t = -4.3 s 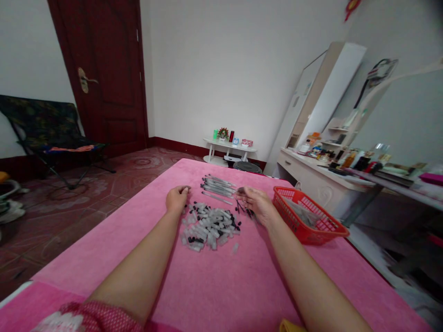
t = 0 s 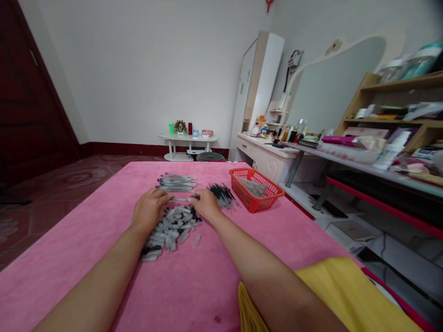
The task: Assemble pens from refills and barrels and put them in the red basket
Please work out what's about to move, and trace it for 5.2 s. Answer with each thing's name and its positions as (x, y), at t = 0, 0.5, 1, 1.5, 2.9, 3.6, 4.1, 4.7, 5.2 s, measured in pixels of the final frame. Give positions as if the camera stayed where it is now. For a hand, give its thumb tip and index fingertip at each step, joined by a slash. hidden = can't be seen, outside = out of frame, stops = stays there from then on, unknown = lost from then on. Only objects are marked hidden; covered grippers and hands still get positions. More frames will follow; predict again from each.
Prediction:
translucent grey pen barrel: (179, 198) (179, 198) (180, 200) (178, 198) (174, 195) (183, 195) (246, 167) hidden hidden
left hand: (169, 200)/(174, 197) (169, 200)/(174, 197) (170, 200)/(175, 199) (168, 201)/(175, 198) (166, 200)/(172, 198) (175, 201)/(182, 197) (135, 190)/(141, 189) (139, 194)/(145, 193) (141, 193)/(147, 193)
right hand: (189, 200)/(190, 202) (188, 200)/(189, 201) (190, 201)/(189, 204) (193, 206)/(194, 203) (232, 186)/(237, 184) (188, 201)/(191, 197) (246, 168)/(249, 169) (194, 192)/(190, 190) (188, 190)/(188, 187)

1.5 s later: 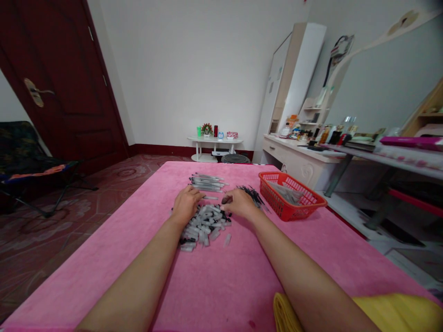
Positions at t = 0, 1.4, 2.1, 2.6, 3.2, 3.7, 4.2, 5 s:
translucent grey pen barrel: (208, 197) (205, 194) (214, 195) (280, 171) hidden hidden hidden hidden
translucent grey pen barrel: hidden hidden hidden (206, 189) (206, 189) (206, 189) (205, 188) (181, 183)
left hand: (200, 199)/(206, 197) (198, 198)/(203, 197) (207, 200)/(213, 196) (174, 186)/(177, 186) (176, 190)/(180, 190) (177, 189)/(181, 190) (180, 188)/(183, 189) (187, 180)/(189, 185)
right hand: (223, 206)/(223, 204) (264, 189)/(269, 188) (219, 201)/(221, 197) (279, 172)/(282, 173) (223, 192)/(219, 190) (217, 190)/(217, 188) (215, 191)/(214, 190) (207, 202)/(210, 207)

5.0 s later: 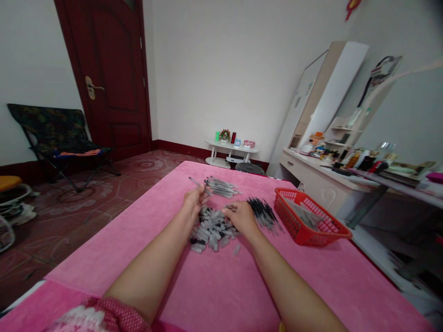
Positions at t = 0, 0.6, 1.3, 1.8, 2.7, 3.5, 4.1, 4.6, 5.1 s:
translucent grey pen barrel: (197, 184) (221, 199) (222, 203) (222, 204) (221, 204) (221, 204) (203, 181) (224, 197) (222, 199)
left hand: (205, 183)/(206, 188) (213, 199)/(215, 197) (213, 201)/(217, 201) (212, 201)/(216, 201) (214, 202)/(217, 202) (213, 203)/(217, 203) (212, 187)/(213, 185) (217, 200)/(224, 198) (216, 200)/(224, 198)
right hand: (222, 208)/(223, 213) (231, 199)/(229, 205) unknown

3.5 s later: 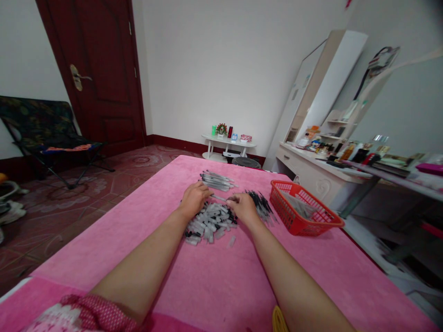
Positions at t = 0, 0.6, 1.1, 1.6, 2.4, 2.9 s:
translucent grey pen barrel: (217, 197) (199, 174) (221, 189) (218, 192) (189, 169) (192, 173)
thin black pen refill: hidden hidden hidden hidden (225, 194) (261, 195)
left hand: (208, 196)/(213, 195) (207, 179)/(208, 177) (212, 193)/(219, 190) (212, 193)/(220, 191) (199, 170)/(201, 173) (201, 172)/(202, 176)
right hand: (229, 201)/(228, 205) (225, 199)/(223, 197) (229, 191)/(228, 193) (227, 199)/(228, 198) (230, 202)/(229, 205) (260, 198)/(266, 199)

